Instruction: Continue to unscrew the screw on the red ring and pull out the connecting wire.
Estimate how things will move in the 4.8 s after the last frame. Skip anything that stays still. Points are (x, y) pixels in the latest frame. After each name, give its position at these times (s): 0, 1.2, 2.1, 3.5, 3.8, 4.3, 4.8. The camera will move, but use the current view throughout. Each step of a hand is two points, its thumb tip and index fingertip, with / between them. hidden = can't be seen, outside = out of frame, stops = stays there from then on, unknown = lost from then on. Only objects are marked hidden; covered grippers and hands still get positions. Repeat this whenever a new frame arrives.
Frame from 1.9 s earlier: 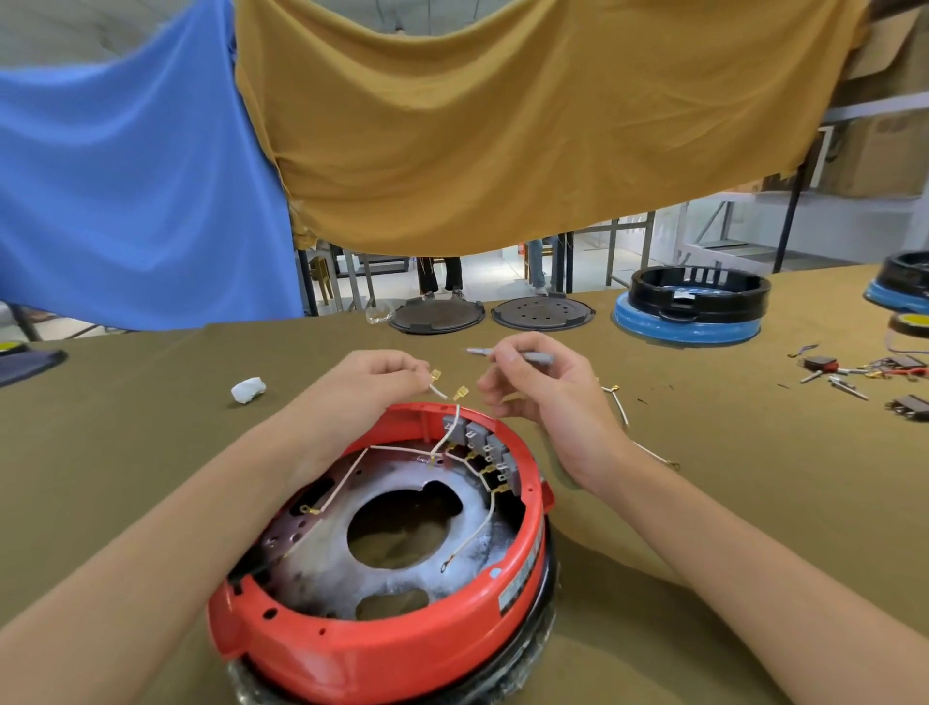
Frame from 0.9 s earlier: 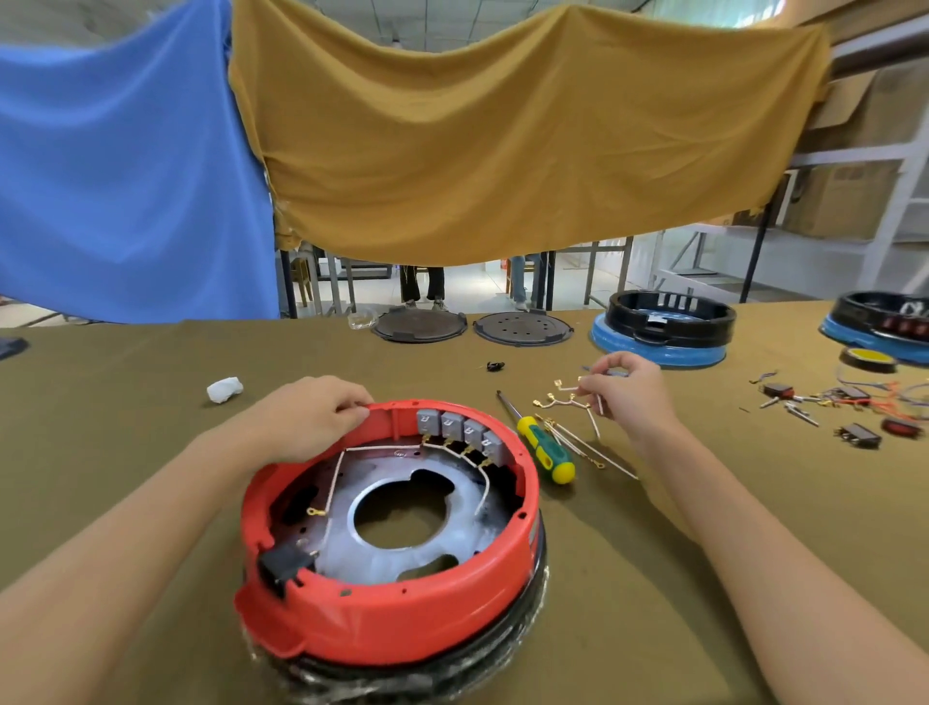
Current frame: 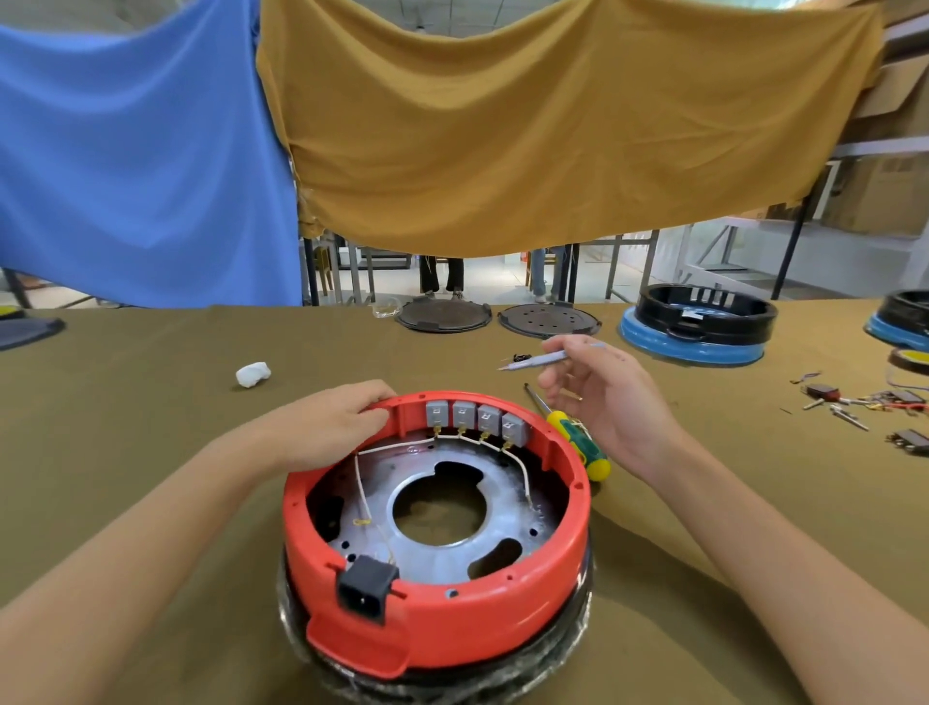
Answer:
red ring housing: (437, 535) (452, 548) stops
gray metal pick tool: (543, 359) (479, 381) (474, 389) stops
left hand: (380, 411)/(404, 418) (448, 454)/(427, 455) (448, 448)/(446, 451) stops
right hand: (565, 341)/(541, 351) (464, 371)/(474, 388) (455, 379)/(465, 395) (459, 377)/(468, 397) (459, 376)/(468, 396) (458, 373)/(467, 393) (456, 381)/(467, 401)

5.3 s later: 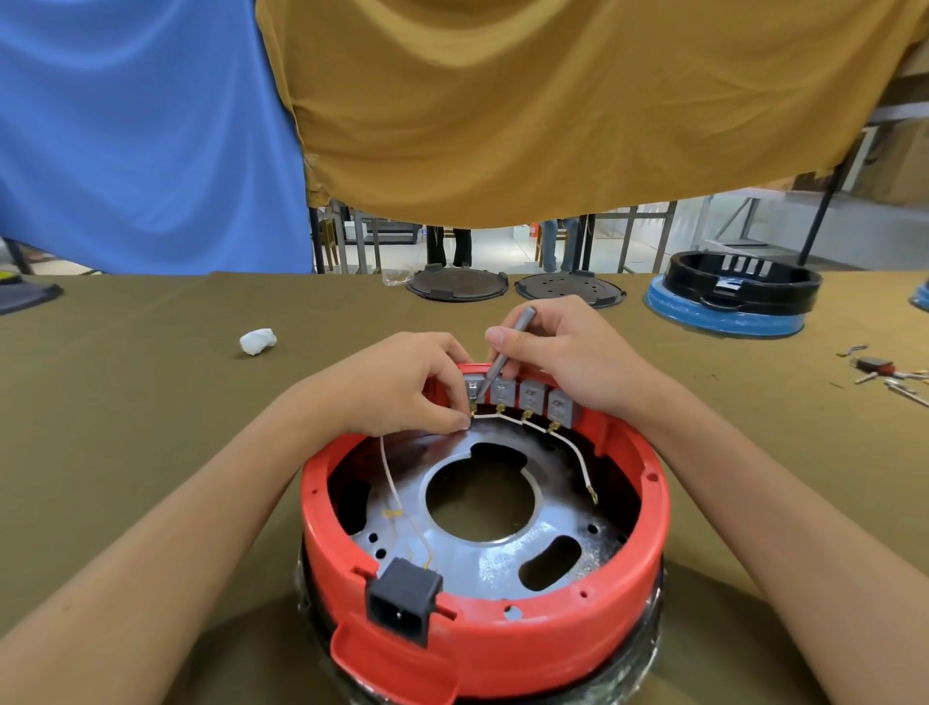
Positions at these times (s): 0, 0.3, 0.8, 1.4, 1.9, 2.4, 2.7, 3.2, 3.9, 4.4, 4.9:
gray metal pick tool: (505, 350) (505, 351) (507, 353) (505, 356) (507, 354) (504, 352) (506, 354) (503, 350) (505, 352) (500, 366) (530, 341)
left hand: (471, 422)/(471, 427) (471, 423)/(471, 428) (473, 423)/(471, 429) (472, 422)/(473, 429) (471, 423)/(470, 429) (471, 423)/(473, 428) (472, 423)/(474, 428) (472, 425)/(471, 431) (470, 424)/(464, 432) (470, 423)/(459, 431) (445, 387)/(464, 390)
right hand: (487, 331)/(496, 358) (487, 328)/(495, 356) (488, 332)/(495, 356) (484, 345)/(492, 362) (486, 342)/(495, 362) (483, 331)/(494, 357) (485, 337)/(493, 357) (484, 325)/(495, 356) (485, 328)/(494, 357) (475, 346)/(490, 371) (510, 315)/(521, 346)

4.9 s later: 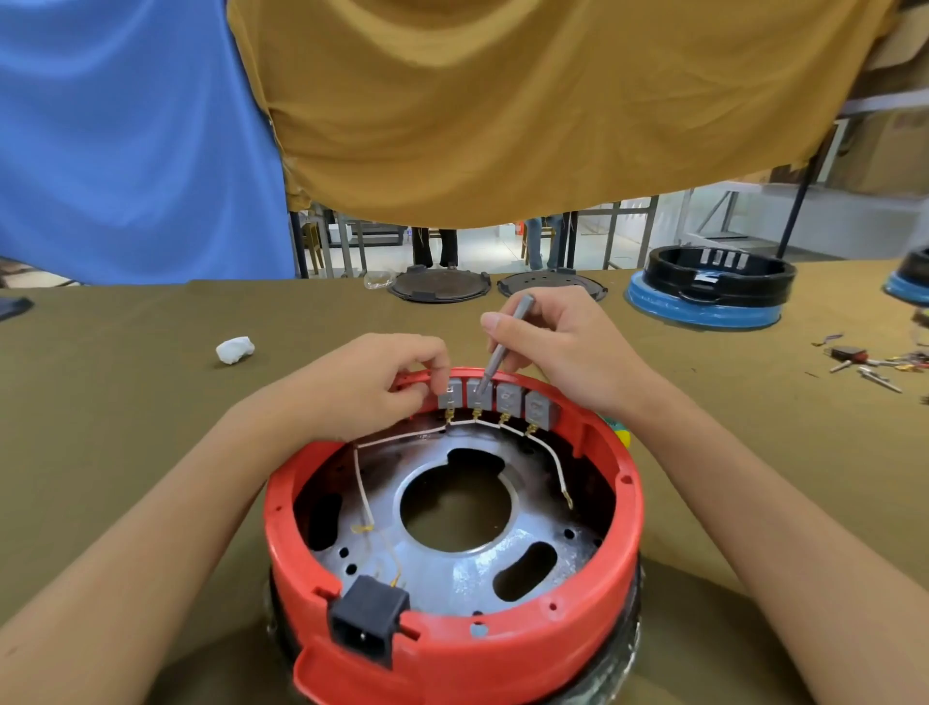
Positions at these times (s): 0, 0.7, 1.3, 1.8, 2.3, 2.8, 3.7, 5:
gray metal pick tool: (505, 343) (487, 360) (484, 357) (485, 359) (486, 358) (480, 361) (477, 364) (484, 353)
left hand: (422, 392)/(440, 394) (446, 429)/(450, 429) stops
right hand: (484, 317)/(497, 348) (462, 347)/(475, 370) (460, 336)/(475, 363) (459, 342)/(473, 367) (462, 340)/(475, 366) (454, 349)/(472, 371) (449, 354)/(468, 376) (460, 332)/(475, 363)

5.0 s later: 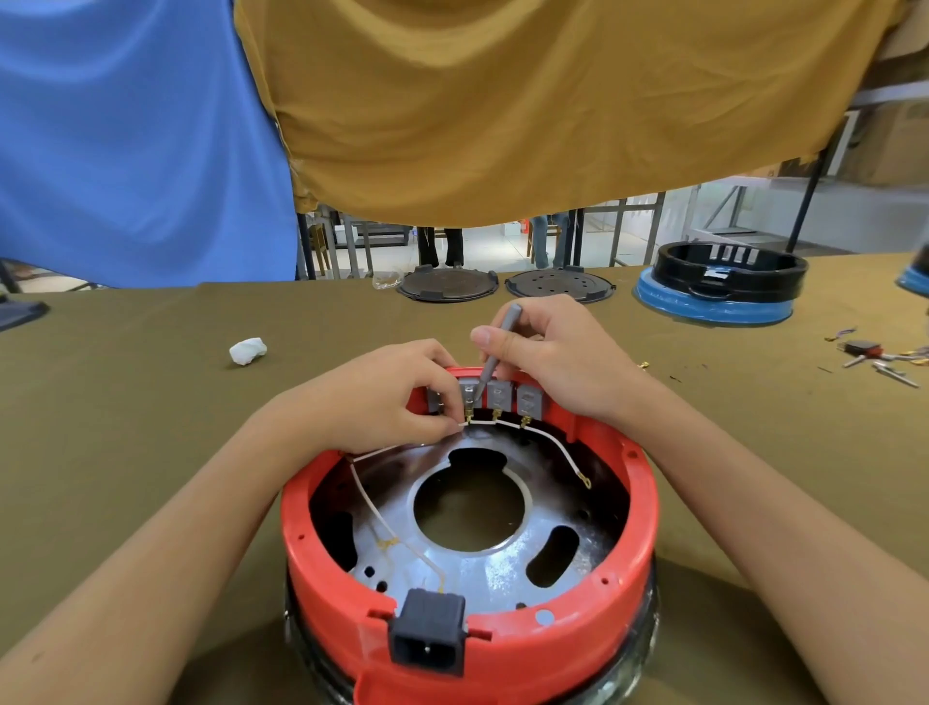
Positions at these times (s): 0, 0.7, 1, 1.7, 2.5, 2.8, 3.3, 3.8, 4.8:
gray metal pick tool: (496, 350) (501, 370) (501, 387) (504, 358) stops
left hand: (460, 428)/(465, 432) (459, 428)/(464, 434) (458, 429)/(460, 436) (458, 431)/(463, 435) (461, 430)/(465, 436) (460, 429)/(463, 434) (460, 431)/(465, 435) (460, 431)/(464, 433) (455, 420)/(459, 413)
right hand: (473, 330)/(488, 361) (467, 389)/(466, 389) (457, 399)/(460, 404) (477, 349)/(488, 371) (480, 329)/(492, 359) (479, 330)/(490, 360) (478, 327)/(491, 360) (477, 329)/(490, 360) (481, 324)/(495, 355)

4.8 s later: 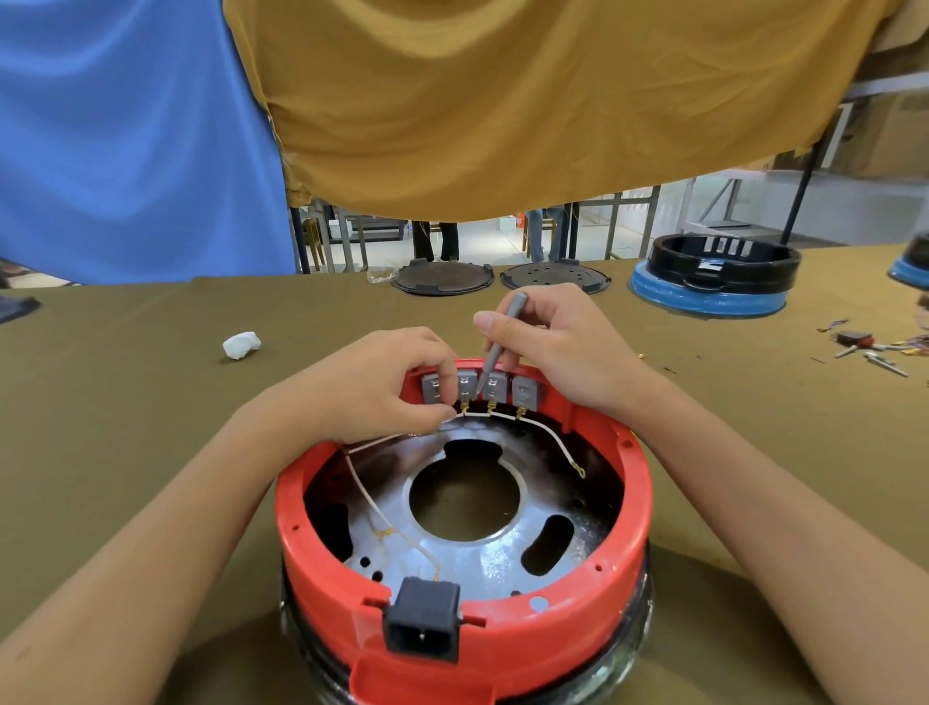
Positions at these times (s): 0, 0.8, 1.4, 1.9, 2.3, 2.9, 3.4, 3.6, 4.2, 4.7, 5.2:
left hand: (451, 411)/(454, 405) (435, 381)/(427, 382) (453, 420)/(458, 422) stops
right hand: (475, 315)/(490, 346) (476, 323)/(493, 354) (468, 332)/(484, 361) (466, 337)/(483, 362) (468, 331)/(483, 360) (467, 334)/(482, 360) (461, 339)/(479, 365) (460, 340)/(477, 363) (465, 330)/(482, 358) stops

